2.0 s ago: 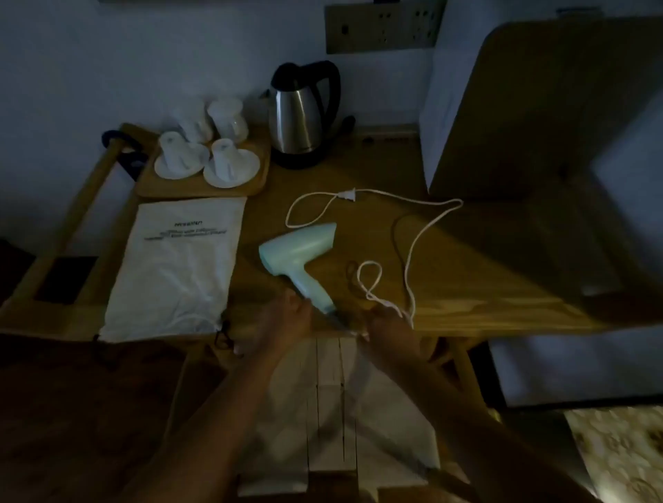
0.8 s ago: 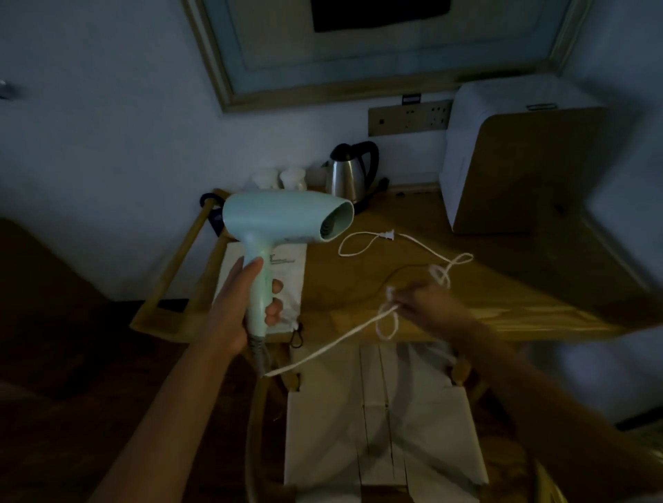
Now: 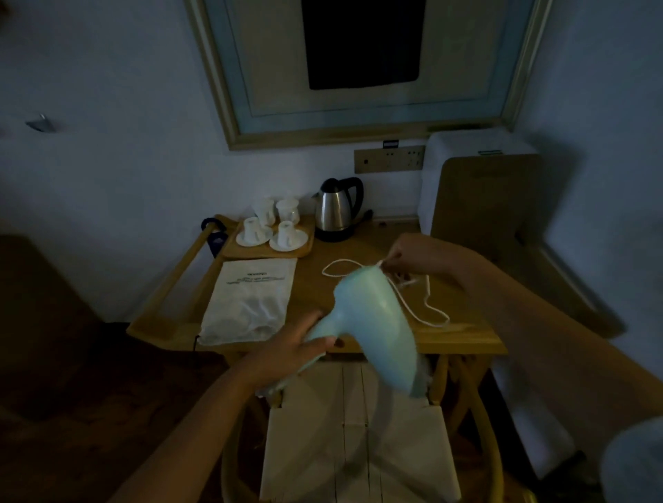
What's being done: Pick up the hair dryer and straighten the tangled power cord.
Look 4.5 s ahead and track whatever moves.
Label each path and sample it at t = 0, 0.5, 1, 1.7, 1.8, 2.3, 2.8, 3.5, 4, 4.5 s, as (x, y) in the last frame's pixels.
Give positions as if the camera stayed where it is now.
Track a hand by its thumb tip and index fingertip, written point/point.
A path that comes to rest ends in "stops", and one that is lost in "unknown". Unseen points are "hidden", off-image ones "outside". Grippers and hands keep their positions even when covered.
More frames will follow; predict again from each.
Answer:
mint green hair dryer: (365, 316) (371, 319) (297, 261) (247, 224) (248, 228) (257, 216) (284, 217) (279, 233) (284, 242) (273, 220)
white power cord: (402, 291) (401, 277) (356, 304) (377, 285) (375, 255) (354, 269) (292, 338) (318, 308) (342, 307) (285, 303)
left hand: (334, 332)/(337, 311) (347, 332)/(339, 322) (287, 275)/(287, 272) (234, 244)/(238, 242) (236, 248)/(244, 254) (246, 237)/(251, 240) (267, 239)/(279, 246) (263, 255)/(273, 257) (267, 264)/(277, 264) (253, 242)/(263, 247)
right hand: (377, 265)/(390, 280) (369, 266)/(383, 273) (364, 302)/(363, 317) (389, 282)/(380, 293) (390, 239)/(375, 246) (369, 248)/(353, 239) (308, 273)/(316, 242) (332, 279)/(325, 279) (376, 290)/(371, 279) (307, 265)/(304, 243)

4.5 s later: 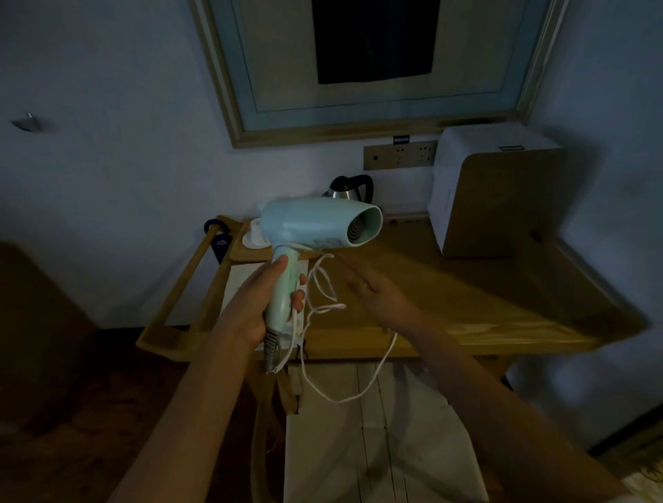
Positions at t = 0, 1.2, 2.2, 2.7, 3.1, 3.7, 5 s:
mint green hair dryer: (308, 229) (318, 242) (289, 230) (297, 207) (298, 225) (266, 210) (217, 203)
white power cord: (321, 316) (322, 349) (376, 302) (366, 377) (378, 387) (415, 315) hidden
left hand: (290, 254)/(300, 259) (301, 264)/(309, 263) (273, 254)/(284, 258) (280, 234)/(291, 244) (281, 248)/(289, 253) (248, 236)/(261, 249) (201, 229)/(218, 241)
right hand: (345, 276)/(339, 251) (352, 356)/(338, 364) (398, 275)/(406, 285) (367, 394)/(357, 397) (396, 407)/(394, 410) (439, 337)/(434, 341) unknown

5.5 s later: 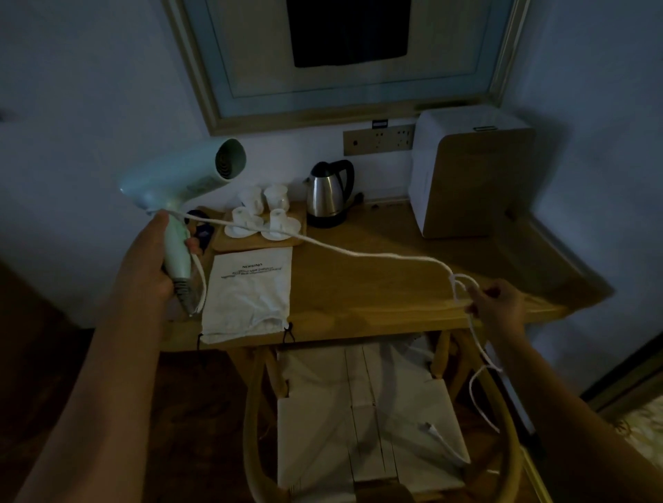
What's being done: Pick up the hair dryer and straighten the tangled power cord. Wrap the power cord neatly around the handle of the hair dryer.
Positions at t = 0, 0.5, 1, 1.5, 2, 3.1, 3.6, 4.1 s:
mint green hair dryer: (179, 184) (208, 170) (337, 221) (338, 243) (310, 261) (292, 220) (288, 218) (242, 203)
white power cord: (430, 262) (379, 318) (336, 352) (342, 285) (405, 350) (339, 282) (335, 324) (331, 316)
left hand: (169, 210)/(184, 217) (193, 203)/(206, 210) (314, 246)/(310, 220) (308, 260)/(323, 277) (282, 249)/(287, 278) (273, 236)/(279, 243) (259, 233)/(280, 255) (210, 217)/(246, 247)
right hand: (468, 285)/(474, 293) (411, 308)/(406, 297) (324, 285)/(304, 288) (352, 289)/(344, 304) (365, 310)/(366, 317) (345, 283)/(337, 296) (316, 308)/(320, 315) (330, 313)/(330, 324)

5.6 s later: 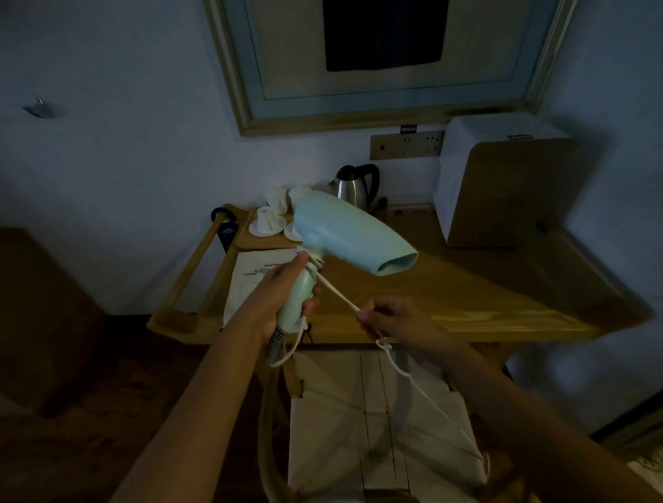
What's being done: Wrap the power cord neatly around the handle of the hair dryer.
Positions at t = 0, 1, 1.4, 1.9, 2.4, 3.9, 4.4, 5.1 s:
mint green hair dryer: (338, 234) (366, 349) (316, 242) (304, 251) (284, 254) (288, 215) (322, 227) (302, 218)
white power cord: (379, 338) (417, 296) (374, 300) (365, 314) (391, 253) (373, 286) (369, 309) (378, 314)
left hand: (309, 252)/(325, 271) (358, 347)/(344, 313) (304, 259)/(303, 264) (286, 250)/(290, 273) (264, 256)/(276, 282) (256, 223)/(282, 251) (290, 238)/(315, 265) (286, 238)/(301, 265)
right hand: (356, 312)/(360, 324) (352, 274)/(355, 274) (361, 282)/(362, 296) (364, 304)/(374, 332) (391, 258)/(389, 257) (394, 299)/(395, 302) (364, 298)/(349, 313) (392, 322)/(386, 333)

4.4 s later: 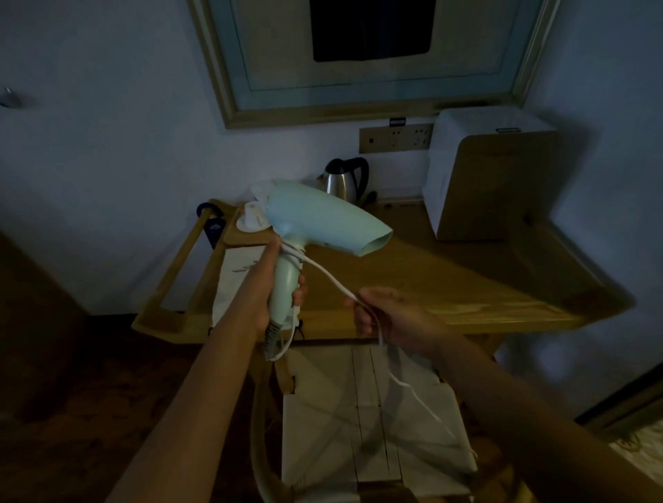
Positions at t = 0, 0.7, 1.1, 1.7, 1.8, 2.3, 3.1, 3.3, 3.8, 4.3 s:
mint green hair dryer: (313, 222) (292, 213) (365, 324) (337, 288) (333, 285) (367, 284) (353, 279) (339, 263) (397, 346) (381, 336)
white power cord: (363, 306) (371, 310) (430, 324) (319, 314) (329, 318) (340, 309) (349, 327) (357, 340) (443, 344) (357, 301)
left hand: (279, 234)/(306, 262) (276, 235)/(292, 262) (320, 342)/(327, 319) (322, 326)/(315, 334) (317, 319)/(314, 328) (343, 299)/(353, 321) (326, 305)/(329, 332) (312, 290)/(319, 323) (355, 347)/(351, 328) (355, 337)/(336, 331)
right hand: (357, 295)/(342, 310) (385, 318)/(379, 329) (385, 281)/(383, 290) (331, 321)/(329, 328) (351, 326)/(348, 329) (349, 316)/(341, 321) (369, 339)/(361, 352) (383, 367)/(373, 379) (400, 304)/(399, 307) (361, 286)/(353, 291)

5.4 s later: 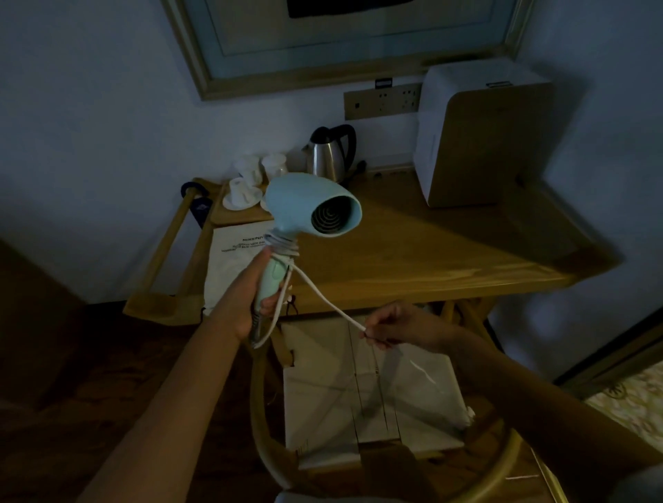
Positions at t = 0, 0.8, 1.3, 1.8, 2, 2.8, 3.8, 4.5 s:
mint green hair dryer: (302, 211) (249, 197) (379, 334) (318, 241) (318, 245) (292, 219) (379, 342) (323, 241)
white power cord: (331, 305) (325, 279) (335, 253) (326, 283) (326, 274) (318, 309) (335, 273) (330, 295)
left hand: (278, 244)/(292, 277) (218, 225)/(236, 269) (348, 339)/(332, 320) (297, 276)/(303, 294) (296, 281)/(301, 296) (264, 261)/(281, 283) (344, 349)/(330, 328) (292, 271)/(304, 293)
right hand: (366, 330)/(366, 343) (353, 288)/(358, 296) (345, 220)/(348, 219) (347, 282)/(350, 290) (358, 273)/(360, 278) (350, 336)/(350, 348) (347, 235)/(353, 236) (356, 311)/(348, 324)

